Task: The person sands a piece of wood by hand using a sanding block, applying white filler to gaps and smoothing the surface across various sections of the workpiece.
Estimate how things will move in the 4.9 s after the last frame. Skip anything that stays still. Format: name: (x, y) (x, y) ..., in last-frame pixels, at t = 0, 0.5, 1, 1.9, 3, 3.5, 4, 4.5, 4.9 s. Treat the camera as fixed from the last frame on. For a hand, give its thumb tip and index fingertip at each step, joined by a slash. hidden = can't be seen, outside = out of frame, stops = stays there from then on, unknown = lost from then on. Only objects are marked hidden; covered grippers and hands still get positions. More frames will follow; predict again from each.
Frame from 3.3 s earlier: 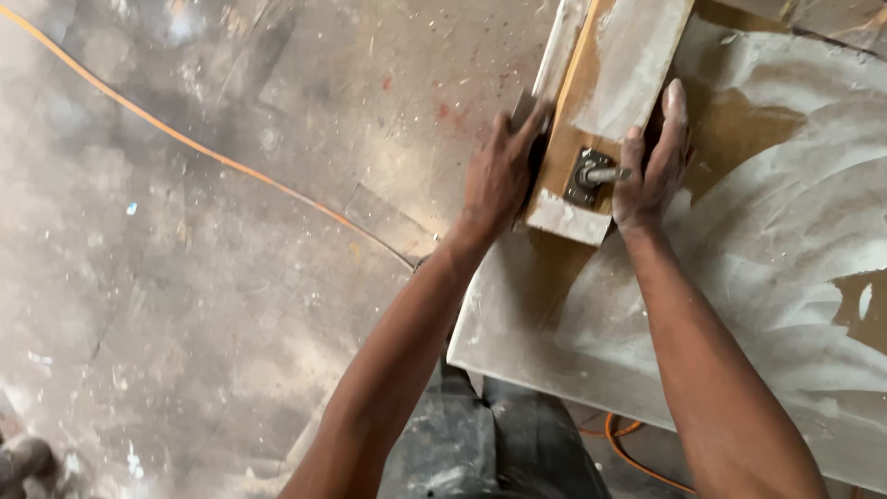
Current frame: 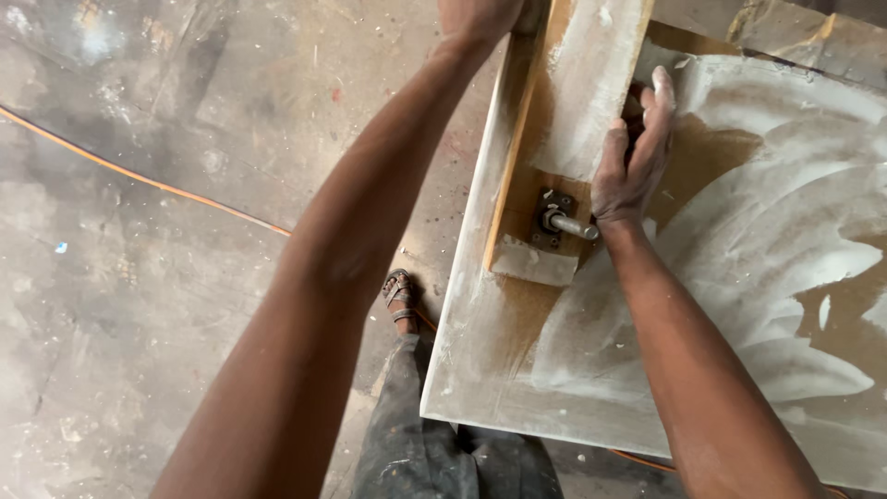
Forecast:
small grey sandpaper pad: hidden hidden (516, 18) (537, 24) hidden (485, 248) (486, 229) (479, 319) (542, 104)
right hand: (620, 126)/(661, 73) (621, 127)/(658, 73) (624, 126)/(662, 73) (641, 121)/(676, 69) (663, 113)/(675, 95) (667, 113)/(683, 93) (666, 122)/(672, 111) (673, 120)/(717, 90) (667, 120)/(713, 77)

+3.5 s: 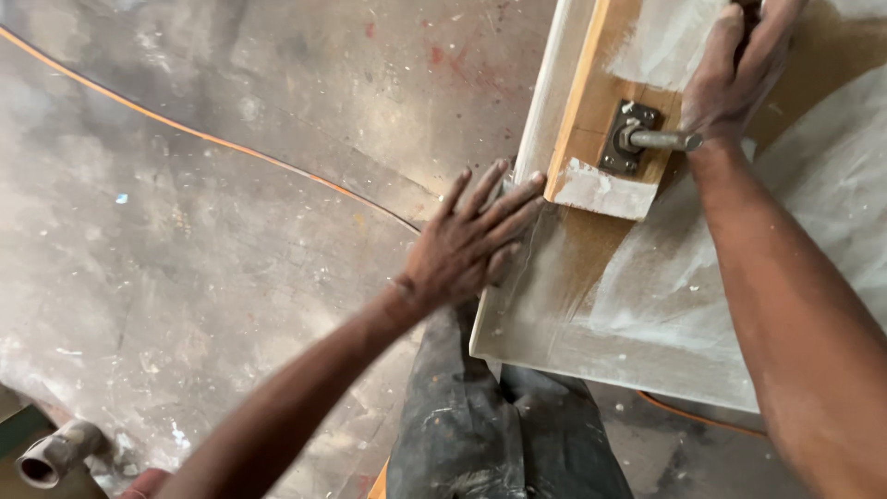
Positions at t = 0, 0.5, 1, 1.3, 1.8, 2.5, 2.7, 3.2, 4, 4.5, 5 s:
small grey sandpaper pad: (514, 190) (516, 168) (507, 268) (586, 15) (572, 107) (548, 203) (535, 221) (620, 85) (631, 57) (623, 93) outside
left hand: (517, 238)/(536, 189) (525, 219)/(534, 169) (506, 281)/(511, 231) (570, 62)/(577, 4) (554, 157)/(558, 106) (560, 257)/(538, 186) (535, 274)/(535, 192) (643, 149)/(626, 67) (650, 119)/(633, 36) (639, 166)/(618, 85) (720, 70)/outside
right hand: (743, 18)/outside (740, 31)/(749, 16) (751, 26)/outside (744, 24)/outside (762, 21)/outside (796, 9)/outside outside (769, 16)/outside (774, 11)/outside (780, 14)/outside (783, 25)/outside

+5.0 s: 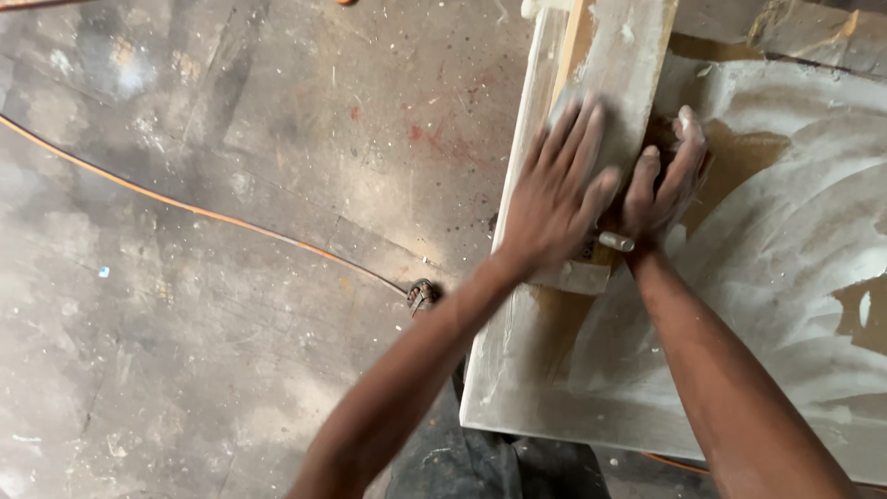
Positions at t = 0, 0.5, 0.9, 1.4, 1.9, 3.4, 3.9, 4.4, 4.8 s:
small grey sandpaper pad: (568, 105) (556, 159) (546, 199) (539, 296) (578, 298) (483, 261) (554, 248) (661, 355) (615, 286)
left hand: (604, 187)/(587, 120) (599, 60)/(603, 12) (569, 277)/(549, 209) (602, 324)/(552, 289) (642, 295)/(572, 288) (589, 205)/(506, 217) (614, 263)/(571, 267) (645, 371)/(682, 358) (475, 282)/(478, 261)
right hand: (649, 149)/(680, 109) (637, 145)/(671, 105) (657, 139)/(693, 98) (671, 159)/(701, 122) (616, 94)/(643, 54) (623, 54)/(654, 8) (628, 55)/(669, 7) (664, 339)/(626, 307) (614, 319)/(636, 259)

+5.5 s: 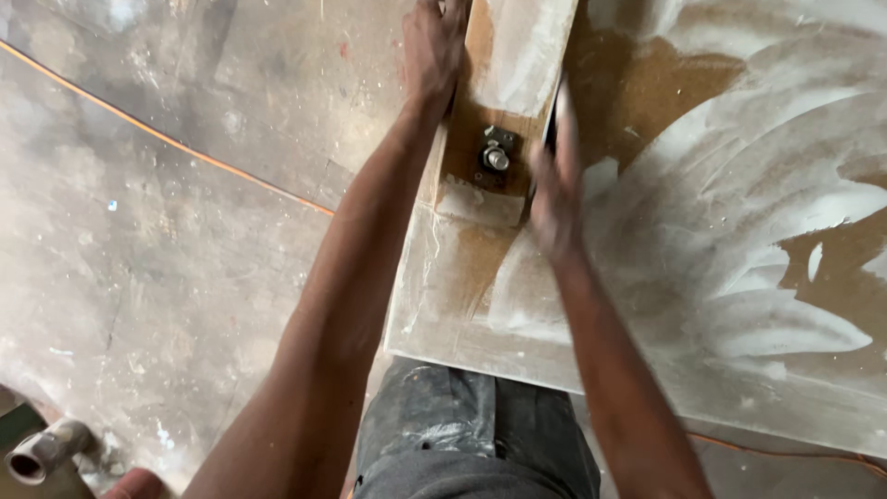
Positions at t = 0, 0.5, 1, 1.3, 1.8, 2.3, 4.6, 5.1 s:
small grey sandpaper pad: (559, 114) (567, 71) (541, 152) (582, 26) (537, 220) (559, 56) hidden hidden
left hand: outside outside/(448, 9) outside/(447, 19) (443, 0)/(443, 21) outside/(442, 13) outside outside outside
right hand: (531, 158)/(562, 108) (505, 171)/(548, 117) (499, 178)/(538, 125) (524, 140)/(542, 91) (537, 273)/(539, 223) (535, 107)/(558, 65) unknown

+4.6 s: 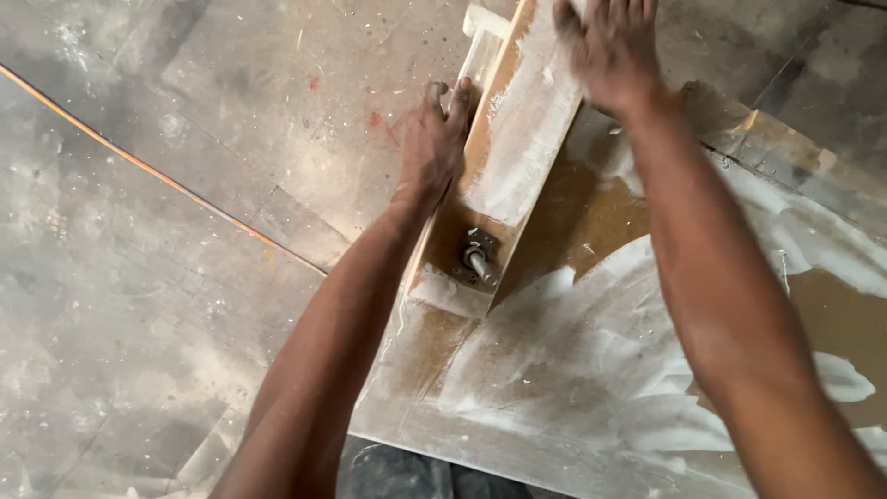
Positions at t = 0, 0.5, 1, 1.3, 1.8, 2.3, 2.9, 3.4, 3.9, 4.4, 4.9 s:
small grey sandpaper pad: hidden hidden hidden hidden hidden (607, 19) (481, 186) (530, 222) (557, 162) (586, 95) (536, 220)
left hand: (466, 80)/(447, 84) (470, 79)/(453, 84) (462, 83)/(456, 84) (461, 78)/(460, 80) (465, 103)/(459, 64) (459, 83)/(463, 92) (463, 82)/(470, 95) (470, 83)/(479, 113) (466, 85)/(465, 88) (467, 74)/(471, 98) (464, 106)/(462, 90)

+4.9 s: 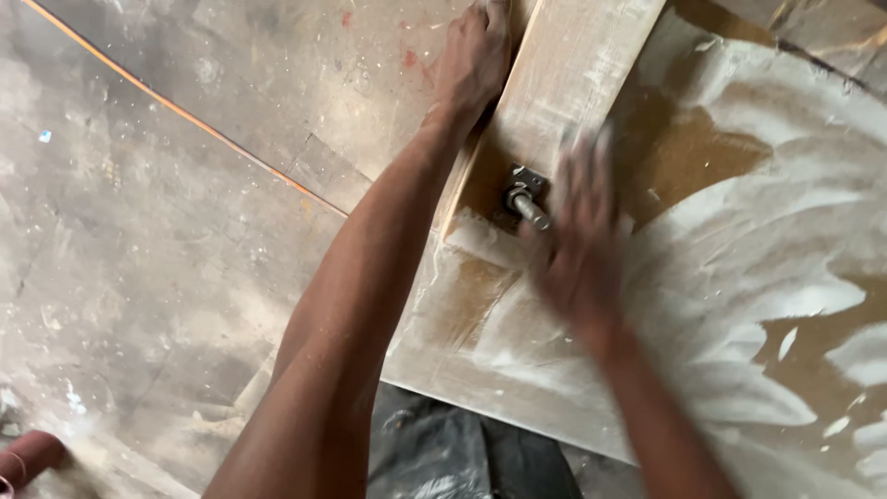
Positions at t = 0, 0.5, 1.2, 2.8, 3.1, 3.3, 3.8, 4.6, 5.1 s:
small grey sandpaper pad: (579, 141) (533, 264) (474, 269) (453, 249) (482, 261) (441, 228) (490, 172) (469, 216) (553, 272)
left hand: (492, 31)/(489, 13) (507, 50)/(504, 35) (502, 41)/(500, 42) unknown
right hand: (527, 218)/(565, 151) (483, 290)/(532, 246) (504, 308)/(459, 285) (457, 282)/(425, 256) (481, 300)/(457, 267) (464, 286)/(423, 243) (432, 214)/(469, 174) (440, 251)/(462, 198) (541, 304)/(547, 277)

